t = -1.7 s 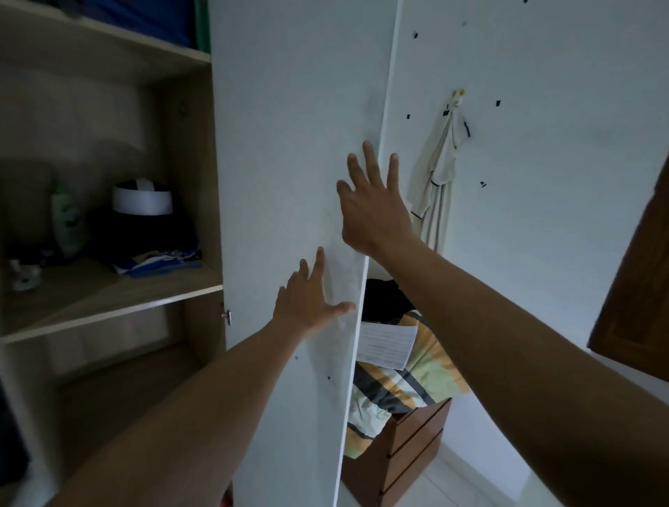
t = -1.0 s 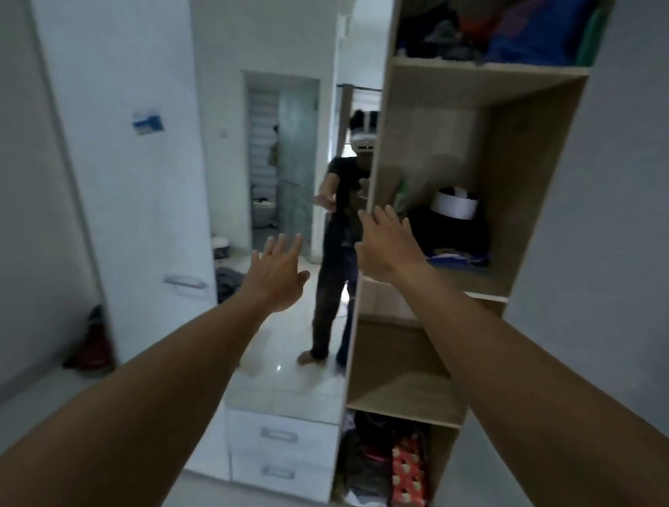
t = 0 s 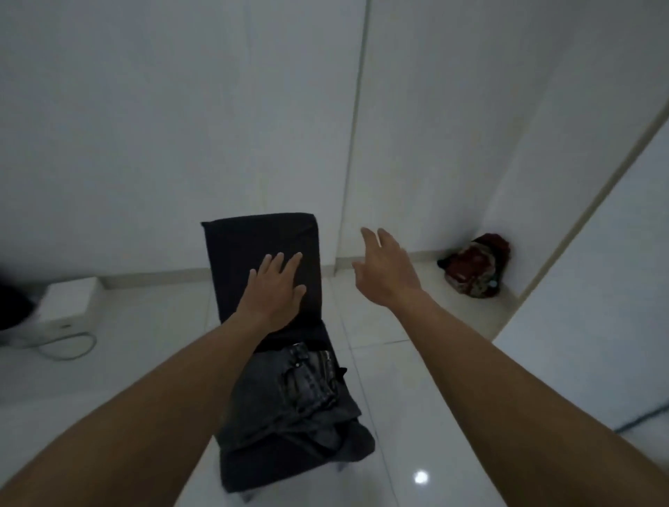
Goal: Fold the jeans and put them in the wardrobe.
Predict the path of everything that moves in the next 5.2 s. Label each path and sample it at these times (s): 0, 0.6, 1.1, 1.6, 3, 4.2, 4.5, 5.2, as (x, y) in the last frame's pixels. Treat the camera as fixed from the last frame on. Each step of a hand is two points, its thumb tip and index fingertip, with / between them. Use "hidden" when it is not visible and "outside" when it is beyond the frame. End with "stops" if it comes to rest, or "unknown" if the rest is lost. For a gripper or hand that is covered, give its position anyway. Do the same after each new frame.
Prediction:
faded dark gray jeans: (291, 399) (291, 399) (288, 395) (292, 388) (257, 227) (258, 143) (334, 145) (264, 99)
left hand: (302, 284)/(295, 251) (285, 350)/(286, 330) (294, 383)/(305, 349) (274, 356)/(284, 351) (171, 159)/(160, 143) outside outside/(194, 78) outside
right hand: (359, 263)/(367, 229) (318, 345)/(316, 324) (323, 374)/(309, 345) (319, 369)/(309, 350) (324, 62)/(329, 65) outside outside outside

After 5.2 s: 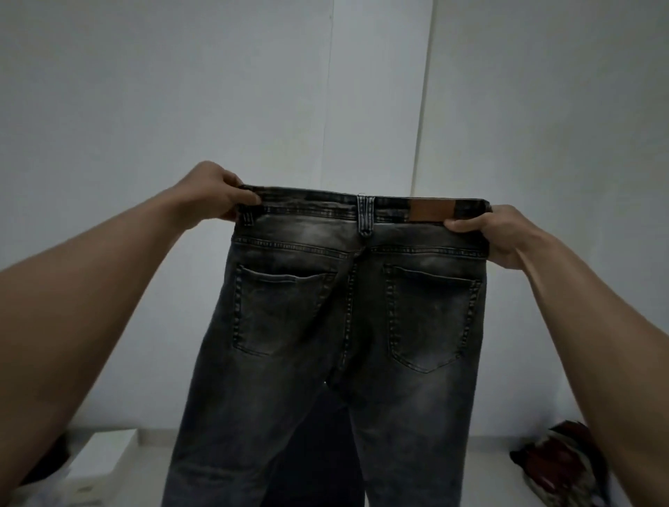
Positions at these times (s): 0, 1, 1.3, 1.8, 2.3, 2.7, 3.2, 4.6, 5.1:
faded dark gray jeans: (340, 335) (348, 342) (366, 346) (374, 357) (389, 348) (380, 321) (367, 324) (354, 367) (357, 382)
left hand: (258, 202)/(250, 203) (244, 200)/(245, 205) (316, 208)/(317, 208) (369, 189)/(390, 197) (363, 197)/(367, 207) (377, 171)/(372, 197) (352, 191)/(352, 207) (330, 244)/(310, 239) (337, 226)/(305, 238)
right hand: (445, 228)/(442, 219) (438, 225)/(444, 216) (398, 226)/(413, 220) (401, 224)/(395, 216) (441, 191)/(426, 202) (436, 217)/(422, 216) (425, 206)/(403, 220) (403, 249)/(393, 259) (397, 260)/(392, 261)

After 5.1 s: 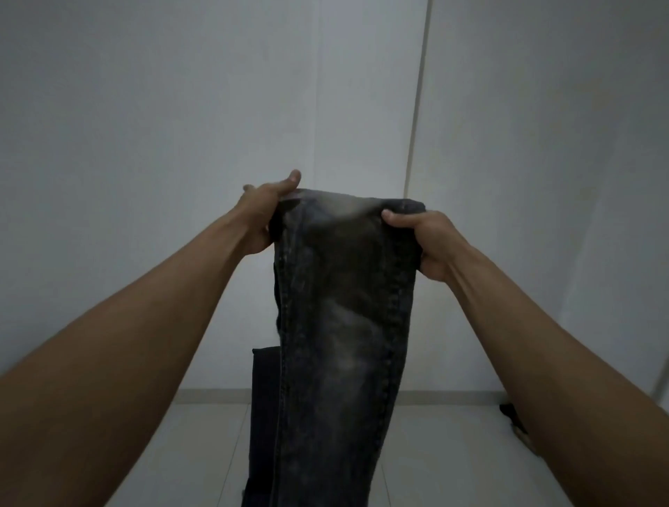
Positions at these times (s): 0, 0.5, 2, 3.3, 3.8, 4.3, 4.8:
faded dark gray jeans: (340, 340) (330, 337) (332, 315) (327, 297) (314, 294) (340, 293) (351, 306)
left hand: (316, 181)/(287, 197) (299, 189)/(251, 168) (309, 207)/(305, 167) (299, 170)/(293, 134) (285, 166)/(292, 130) (311, 150)/(285, 113) (315, 218)/(317, 206)
right hand: (381, 217)/(376, 218) (363, 225)/(359, 232) (380, 214)/(383, 198) (387, 184)/(397, 174) (380, 192)/(377, 184) (394, 171)/(395, 157) (382, 193)/(383, 170)

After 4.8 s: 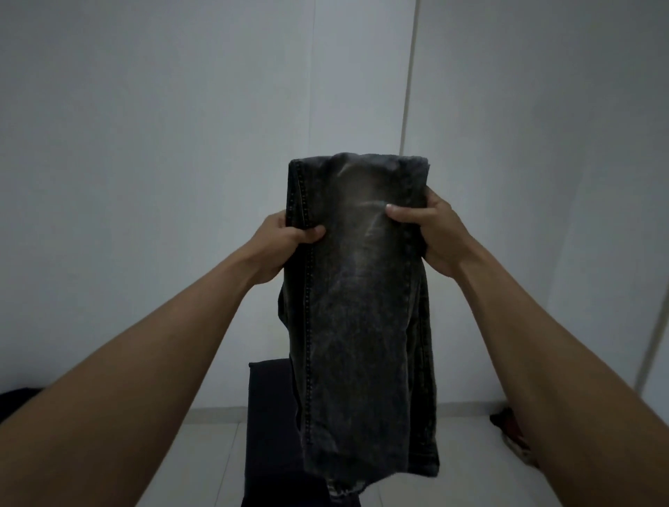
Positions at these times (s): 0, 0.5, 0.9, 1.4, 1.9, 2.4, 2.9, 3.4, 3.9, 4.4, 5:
faded dark gray jeans: (358, 316) (326, 326) (330, 397) (326, 482) outside outside outside outside outside outside outside
left hand: (323, 234)/(323, 222) (302, 244)/(297, 237) (291, 374)/(285, 351) (282, 477)/(278, 440) outside outside outside outside outside outside outside
right hand: (386, 211)/(385, 190) (368, 299)/(370, 285) (366, 356)/(365, 339) (362, 453)/(360, 428) outside outside/(328, 503) outside outside outside outside outside

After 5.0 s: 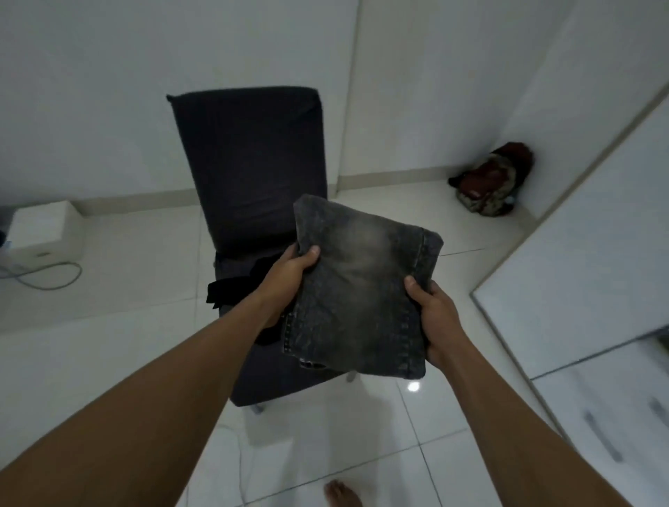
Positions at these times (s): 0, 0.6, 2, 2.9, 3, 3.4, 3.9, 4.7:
faded dark gray jeans: (361, 290) outside outside outside outside outside outside outside
left hand: (323, 248)/(320, 241) outside outside outside outside outside outside outside
right hand: (403, 279)/(400, 279) outside outside outside outside outside outside outside

